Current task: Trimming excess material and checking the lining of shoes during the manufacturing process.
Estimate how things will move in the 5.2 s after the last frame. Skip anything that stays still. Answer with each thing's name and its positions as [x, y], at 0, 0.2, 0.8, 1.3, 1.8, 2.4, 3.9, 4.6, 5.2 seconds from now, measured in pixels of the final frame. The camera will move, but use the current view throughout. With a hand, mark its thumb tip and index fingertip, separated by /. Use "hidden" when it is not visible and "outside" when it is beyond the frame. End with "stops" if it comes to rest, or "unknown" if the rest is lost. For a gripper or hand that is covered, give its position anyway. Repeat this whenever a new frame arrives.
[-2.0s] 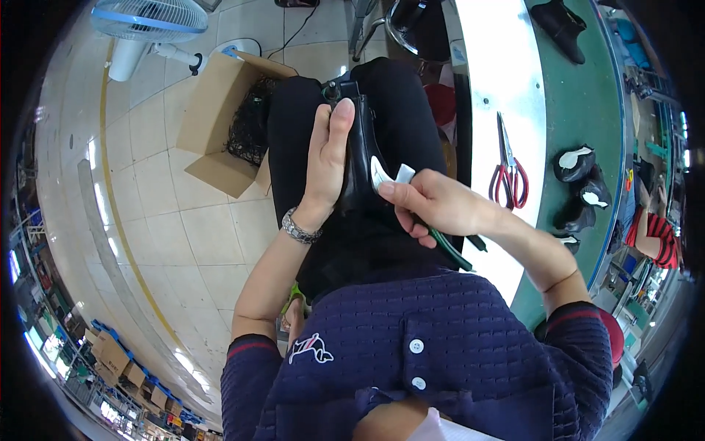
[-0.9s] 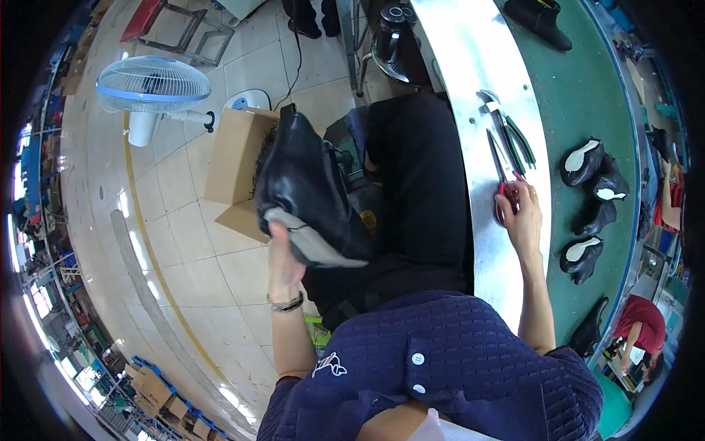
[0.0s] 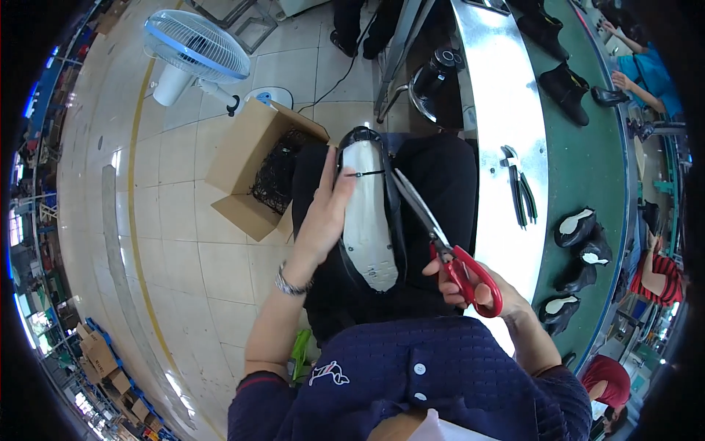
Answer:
black ankle boot with white insole: [368, 209] [375, 206] [379, 210] [388, 211] [383, 203] [429, 119] [426, 145] [426, 137] [419, 133]
green-handled lasting pliers: [518, 184] [518, 184] [518, 184] [518, 184] [518, 184] [515, 173] [476, 157] [487, 107] [462, 127]
red-handled scissors: [446, 249] [431, 249] [446, 246] [502, 252] [503, 261] stops
black zip tie: [367, 173] [371, 171] [368, 174] [375, 173] [236, 101] hidden hidden hidden hidden
left hand: [349, 171]/[344, 157] [366, 203]/[349, 178] [370, 210]/[341, 174] [362, 184]/[355, 179] [233, 184]/[223, 169] [449, 122]/[433, 87] [422, 167]/[428, 122] [426, 160]/[426, 120] [426, 154]/[424, 122]
right hand: [480, 290]/[435, 270] [462, 271]/[424, 284] [449, 250]/[446, 273] [490, 267]/[501, 258] [396, 263]/[408, 222] [509, 182]/[526, 167] [483, 170]/[476, 129] [477, 129]/[476, 89] [461, 144]/[456, 103]

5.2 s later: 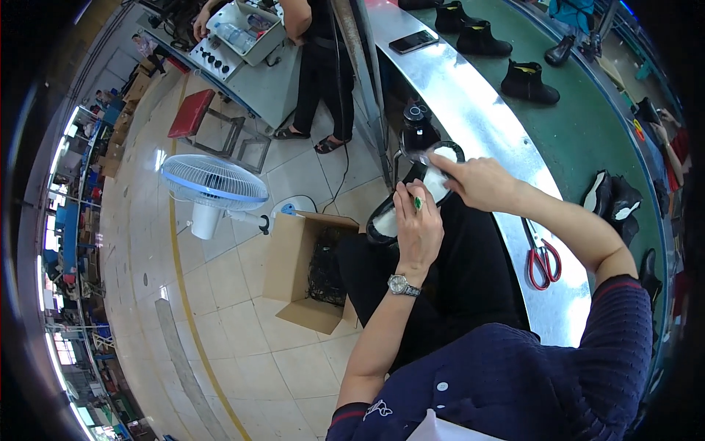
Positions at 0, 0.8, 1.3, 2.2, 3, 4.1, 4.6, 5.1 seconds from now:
black ankle boot with white insole: [416, 193] [421, 189] [414, 190] [422, 216] [406, 273] stops
green-handled lasting pliers: [443, 171] [434, 177] [415, 173] [433, 163] [412, 281] [395, 235] [396, 268] [425, 294]
left hand: [430, 205]/[416, 183] [417, 220]/[397, 187] [419, 217]/[399, 193] [405, 245]/[372, 195] [399, 291]/[385, 283] [401, 266]/[384, 237] [412, 281]/[387, 239] [386, 296]/[390, 261]
right hand: [449, 184]/[430, 155] [447, 194]/[424, 163] [428, 194]/[407, 148] [443, 178]/[429, 147] [445, 283]/[399, 271] [420, 235]/[379, 221] [419, 262]/[379, 241] [463, 272]/[411, 288]

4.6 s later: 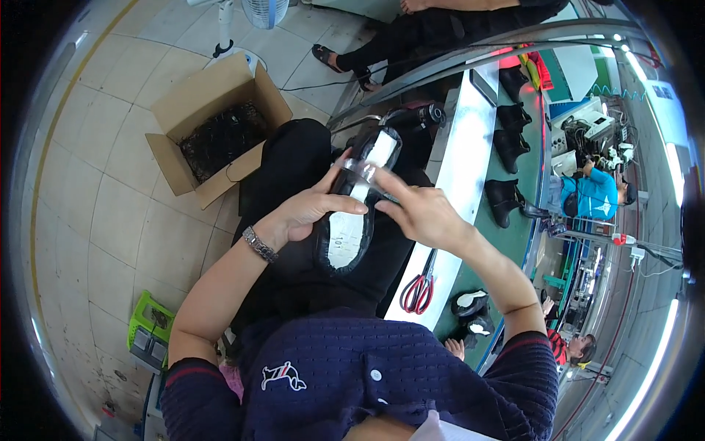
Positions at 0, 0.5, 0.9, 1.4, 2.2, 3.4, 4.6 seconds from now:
black ankle boot with white insole: [357, 201] [355, 203] [363, 199] [356, 200] [355, 198] [358, 193] [356, 251]
green-handled lasting pliers: [380, 185] [372, 229] [370, 235] [354, 221] [347, 247] [444, 246] [387, 289]
left hand: [364, 210]/[350, 159] [328, 201]/[337, 177] [346, 206]/[338, 174] [349, 233]/[333, 181] [350, 256]/[322, 188] [355, 252]/[336, 168] [376, 224]/[365, 223]
right hand: [389, 200]/[386, 152] [406, 241]/[364, 214] [406, 228]/[354, 228] [372, 237]/[347, 195] [384, 250]/[340, 224] [431, 246]/[422, 239] [371, 298]/[393, 305]

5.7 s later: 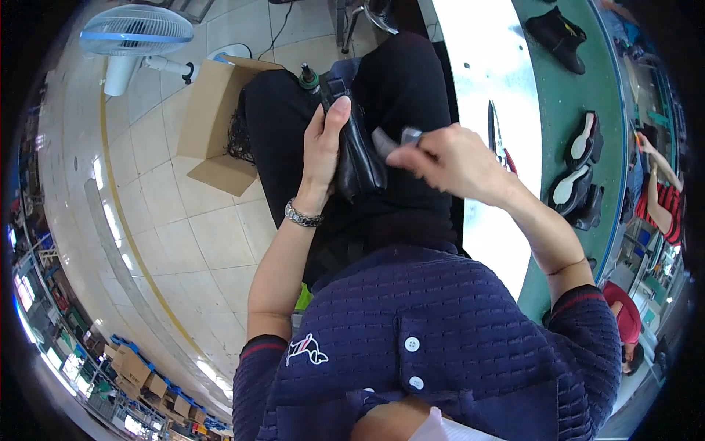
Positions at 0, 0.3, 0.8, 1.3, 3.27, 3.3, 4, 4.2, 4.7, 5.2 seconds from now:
black ankle boot with white insole: [355, 141] [342, 139] [394, 95] [586, 106] [580, 118] stops
black ankle boot with white insole: [556, 39] [556, 39] [556, 39] [556, 39] [309, 139] [314, 137] [388, 120] [391, 121] [398, 115] [402, 111]
green-handled lasting pliers: [413, 146] [505, 96] [509, 105] [509, 105] [506, 97] [515, 97] [361, 58] [358, 54] outside [362, 53]
black zip tie: hidden hidden hidden hidden [267, 103] [272, 98] [331, 71] [320, 73] [324, 73] [325, 72]
left hand: [343, 98]/[353, 107] [314, 102]/[328, 99] [304, 33]/[341, 35] [305, 62]/[337, 56] [275, 117]/[294, 111] [286, 107]/[303, 105] [307, 53]/[294, 42] [293, 54]/[291, 41] [297, 68]/[300, 41] [299, 63]/[300, 39]
right hand: [393, 154]/[426, 166] [503, 101]/[503, 87] [493, 166]/[501, 97] [567, 84]/[580, 81] [510, 96]/[510, 91] [515, 93]/[514, 92] [363, 63]/[355, 33] [360, 72]/[346, 33] outside [368, 68]/[357, 29]

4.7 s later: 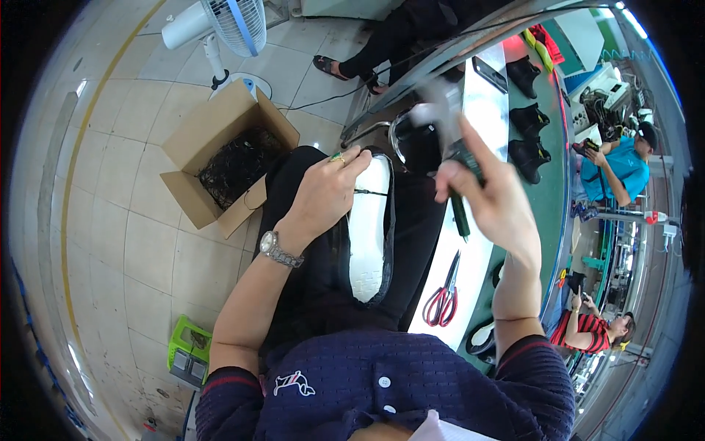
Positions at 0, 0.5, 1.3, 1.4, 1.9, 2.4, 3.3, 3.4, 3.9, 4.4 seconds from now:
black ankle boot with white insole: [368, 228] [372, 226] [366, 220] [364, 222] [346, 221] [319, 219] [346, 224] [346, 224] [339, 214] [341, 219]
green-handled lasting pliers: [456, 154] [411, 199] [398, 169] [403, 173] [475, 204] [476, 225] stops
red-handled scissors: [445, 294] [445, 294] [445, 294] [445, 294] [445, 294] [442, 294] [412, 263] [412, 272] [397, 265] [397, 275]
black zip tie: [368, 192] [370, 191] [367, 189] [365, 190] [361, 187] [334, 181] [362, 188] [365, 190] [365, 184] [352, 198]
left hand: [350, 174]/[365, 155] [353, 171]/[366, 153] [352, 168]/[364, 155] [351, 167]/[354, 157] [350, 162]/[368, 137] [342, 149]/[345, 134] [349, 185]/[346, 182] [349, 187]/[347, 183] [351, 189]/[351, 186] [343, 198]/[343, 193]
right hand: [449, 168]/[454, 112] [405, 209]/[406, 169] [400, 193]/[403, 144] [409, 197]/[401, 141] [461, 214]/[480, 193] [428, 312]/[446, 307] [438, 259]/[371, 299] [440, 271]/[373, 312] [395, 260]/[382, 303] [389, 273]/[378, 312]

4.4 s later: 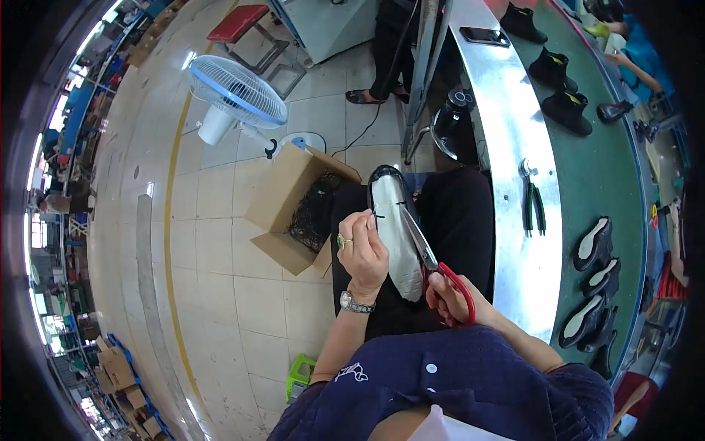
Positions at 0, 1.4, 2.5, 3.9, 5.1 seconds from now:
black ankle boot with white insole: [397, 234] [432, 168] [428, 181] [434, 178] [429, 186]
green-handled lasting pliers: [532, 196] [525, 183] [481, 164] [464, 155] [456, 140]
red-handled scissors: [435, 270] [522, 271] stops
left hand: [369, 218]/[369, 214] [438, 133]/[420, 142] [446, 197]/[441, 160] [423, 192]/[414, 158] [415, 209]/[392, 149]
right hand: [430, 270]/[435, 309] [523, 176]/[520, 178] [479, 181]/[470, 140] [469, 173]/[457, 132] [456, 155]/[449, 122]

